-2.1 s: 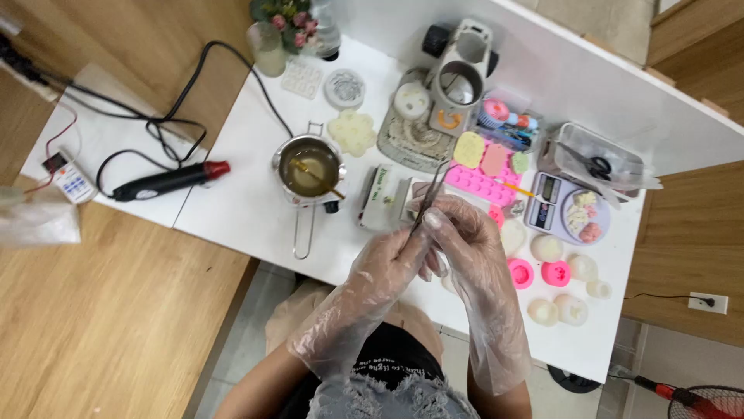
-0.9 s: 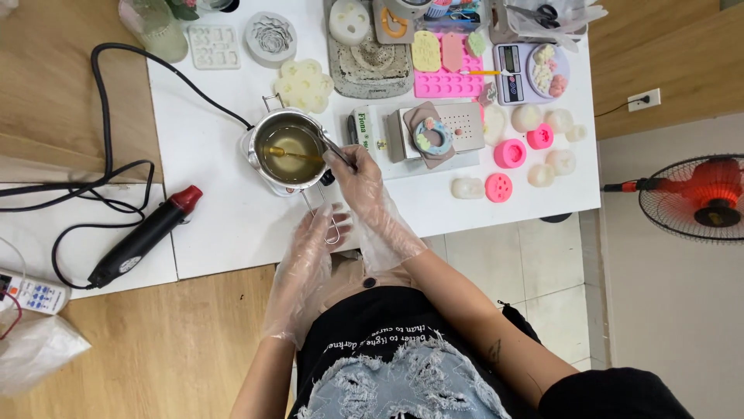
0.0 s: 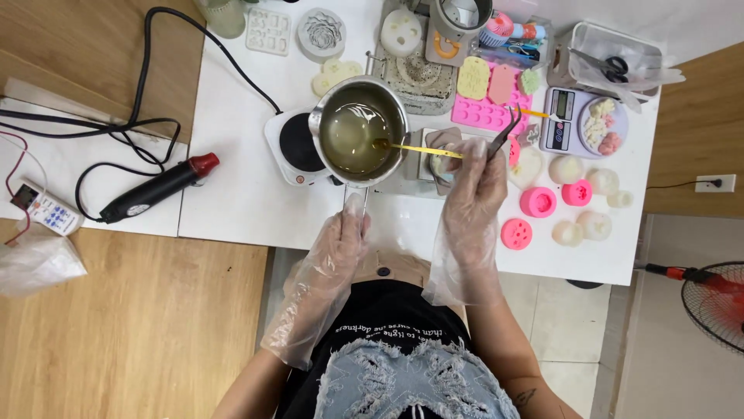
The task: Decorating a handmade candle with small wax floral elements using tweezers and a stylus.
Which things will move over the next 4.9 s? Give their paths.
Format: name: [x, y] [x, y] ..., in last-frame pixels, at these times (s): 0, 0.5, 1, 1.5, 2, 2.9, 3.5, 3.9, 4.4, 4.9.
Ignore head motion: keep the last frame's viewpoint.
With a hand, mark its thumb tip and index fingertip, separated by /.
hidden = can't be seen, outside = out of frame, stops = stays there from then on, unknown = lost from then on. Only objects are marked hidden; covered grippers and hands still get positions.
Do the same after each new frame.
steel melting pot with wire handle: [360, 132] [414, 154] [427, 157] [435, 161] [419, 159] [416, 159] [413, 158] [387, 154] [327, 155] [306, 148]
long gold spoon: [418, 149] [451, 174] [465, 180] [486, 185] [491, 199] [506, 197] [507, 197] [457, 171] [380, 157] [380, 157]
curved metal tweezers: [500, 139] [536, 159] [543, 166] [560, 179] [557, 195] [567, 203] [556, 211] [509, 182] [472, 174] [540, 200]
left hand: [359, 235]/[358, 201] [403, 225]/[405, 252] [413, 229]/[410, 253] [417, 227]/[414, 256] [407, 221]/[403, 251] [404, 221]/[400, 250] [400, 223]/[399, 245] [382, 239]/[375, 238] [332, 218]/[344, 240] [311, 201]/[326, 223]
right hand: [478, 148]/[460, 153] [517, 164]/[500, 173] [525, 169]/[508, 179] [545, 180]/[527, 189] [539, 198]/[526, 205] [552, 204]/[537, 207] [542, 210]/[531, 212] [494, 188]/[481, 185] [478, 181]/[461, 187] [531, 200]/[538, 191]

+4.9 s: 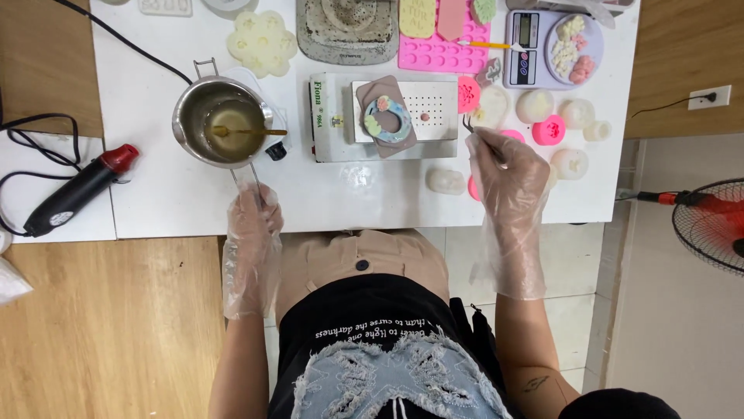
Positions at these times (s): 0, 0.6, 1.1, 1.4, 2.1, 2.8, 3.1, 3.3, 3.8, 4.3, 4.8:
curved metal tweezers: [485, 142] [456, 135] [445, 140] [442, 139] [442, 137] [440, 136] [439, 136] [440, 136] [444, 139] stops
left hand: [244, 181]/[267, 200] [242, 181]/[268, 192] [236, 186]/[263, 193] [234, 185]/[263, 194] [231, 184]/[262, 192] [234, 184]/[265, 192] [233, 183]/[264, 192] [233, 184]/[260, 190] [231, 179]/[260, 189] [232, 186]/[255, 193] [232, 190]/[257, 197]
right hand: [474, 143]/[482, 131] [448, 130]/[451, 119] [437, 145]/[441, 124] [432, 143]/[436, 123] [436, 136]/[437, 128] [430, 136]/[435, 125] [431, 135]/[435, 124] [432, 133]/[435, 125] [440, 138]/[441, 129] stops

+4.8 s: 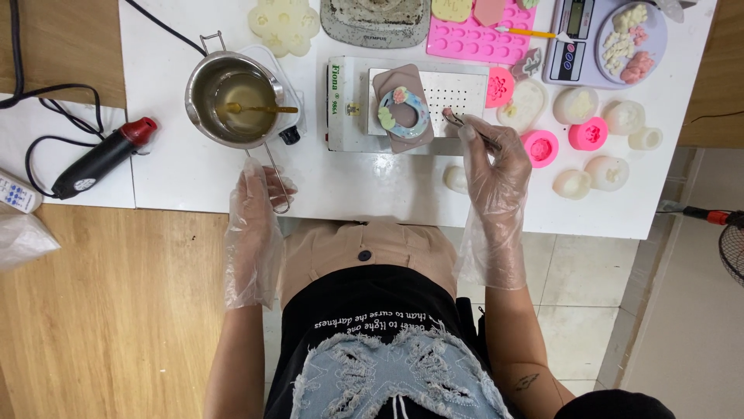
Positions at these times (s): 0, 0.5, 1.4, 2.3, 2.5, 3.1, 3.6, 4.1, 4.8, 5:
curved metal tweezers: [477, 133] [476, 141] [525, 147] [496, 147] [497, 149] [499, 152] [505, 146] stops
small pink wax flower: [448, 113] [455, 121] [467, 133] [467, 133] [467, 133] [467, 133] [467, 133] [467, 133] [467, 133] hidden
left hand: [250, 166]/[275, 174] [242, 167]/[264, 171] [406, 217]/[400, 201] [464, 167]/[437, 117] [469, 168]/[444, 118] [471, 166]/[454, 121] [471, 169]/[460, 125] [458, 169]/[452, 126] [470, 168]/[457, 127] [468, 169]/[455, 127]
right hand: [468, 130]/[472, 122] [469, 139]/[470, 126] [526, 140]/[519, 137] [490, 147]/[493, 141] [488, 149]/[493, 144] [493, 156]/[497, 147] [494, 151]/[501, 137] stops

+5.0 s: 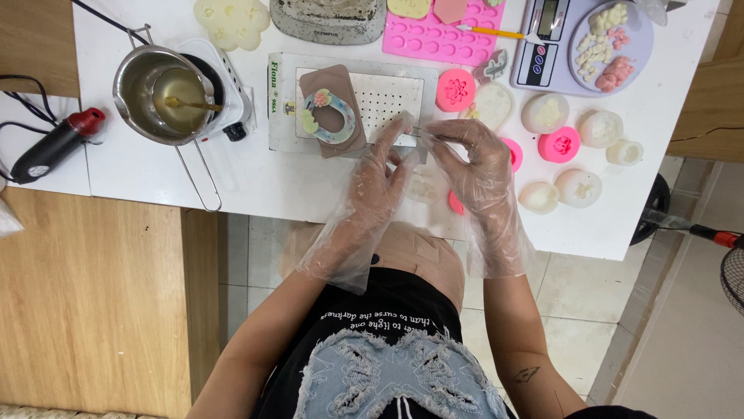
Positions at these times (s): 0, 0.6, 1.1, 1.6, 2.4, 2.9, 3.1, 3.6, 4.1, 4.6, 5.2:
curved metal tweezers: [443, 137] [443, 137] [444, 137] [444, 136] [444, 137] [441, 134] [439, 133] [415, 138] [396, 140] stops
small pink wax flower: hidden hidden hidden [408, 129] [407, 128] [405, 125] [402, 122] [379, 130] [359, 135] stops
left hand: [412, 162]/[397, 117] [411, 162]/[400, 118] [411, 161]/[398, 116] [409, 164]/[398, 114] [411, 163]/[395, 116] [373, 199]/[350, 144] [362, 193]/[334, 139] [337, 187]/[308, 135] [331, 189]/[304, 135] stops
right hand: [431, 143]/[435, 127] [431, 143]/[436, 127] [428, 142]/[435, 127] [430, 143]/[438, 127] [430, 142]/[437, 127] [428, 139]/[434, 125] [425, 137]/[431, 123] [407, 146]/[413, 130] [384, 148]/[387, 133] stops

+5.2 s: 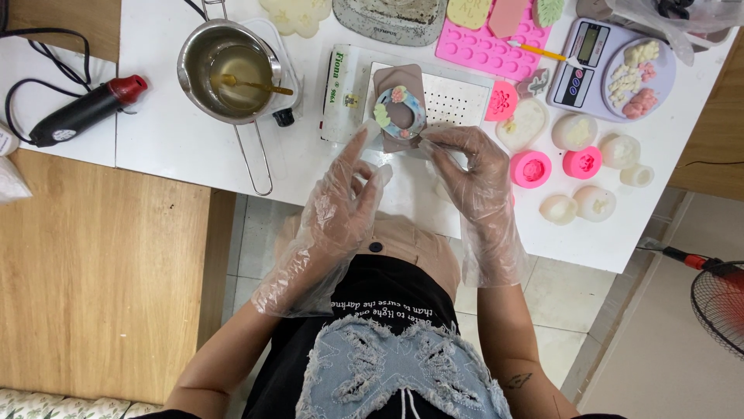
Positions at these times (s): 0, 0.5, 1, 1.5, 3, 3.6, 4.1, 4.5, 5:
curved metal tweezers: [442, 143] [441, 143] [442, 145] [494, 161] [531, 122] [606, 151] [574, 169] [559, 162] [558, 166]
small pink wax flower: hidden hidden hidden hidden hidden [568, 121] [496, 140] [479, 118] [474, 122]
left hand: [377, 183]/[361, 127] [378, 183]/[365, 127] [379, 182]/[365, 126] [390, 186]/[377, 128] [496, 195]/[502, 146] [546, 121]/[536, 118] [486, 104]/[495, 132] [472, 89]/[471, 127] [461, 97]/[469, 132]
right hand: [429, 150]/[436, 135] [432, 151]/[434, 132] [432, 152]/[435, 133] [479, 162]/[491, 149] [524, 118]/[529, 117] [588, 158]/[612, 139] [545, 170]/[571, 138] [524, 163]/[552, 125] [520, 166]/[546, 130]

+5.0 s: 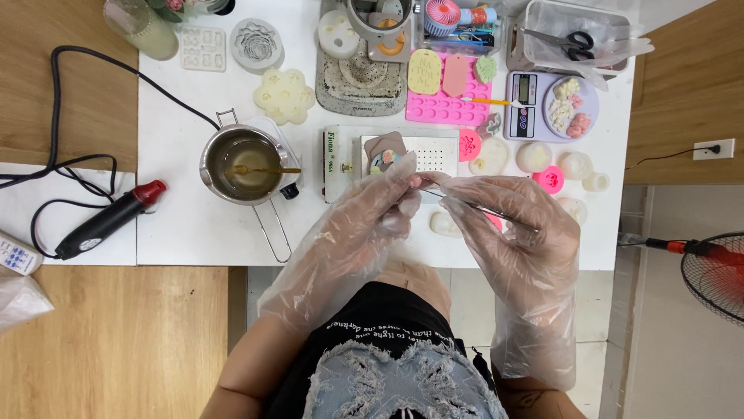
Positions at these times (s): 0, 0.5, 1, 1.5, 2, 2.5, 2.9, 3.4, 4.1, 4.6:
curved metal tweezers: [479, 207] [495, 216] [499, 223] [480, 219] [470, 210] [470, 209] [473, 208] [473, 212] [472, 217] [468, 220]
small pink wax flower: [415, 182] [426, 201] [429, 202] [418, 205] [410, 196] [412, 198] [412, 199] hidden hidden hidden
left hand: [400, 167]/[415, 189] [417, 180]/[428, 210] [423, 181]/[432, 213] [405, 183]/[430, 203] [395, 176]/[423, 189] [392, 179]/[423, 182] [398, 174]/[421, 193] [401, 195]/[421, 198] [398, 202]/[419, 200] [400, 208]/[417, 206]
right hand: [453, 211]/[462, 183] [469, 224]/[477, 198] [472, 228]/[481, 200] [453, 225]/[460, 201] [444, 218]/[449, 191] [445, 217]/[449, 191] [447, 217]/[454, 194] [446, 219]/[452, 197] [442, 228]/[447, 200] [439, 229]/[445, 205]

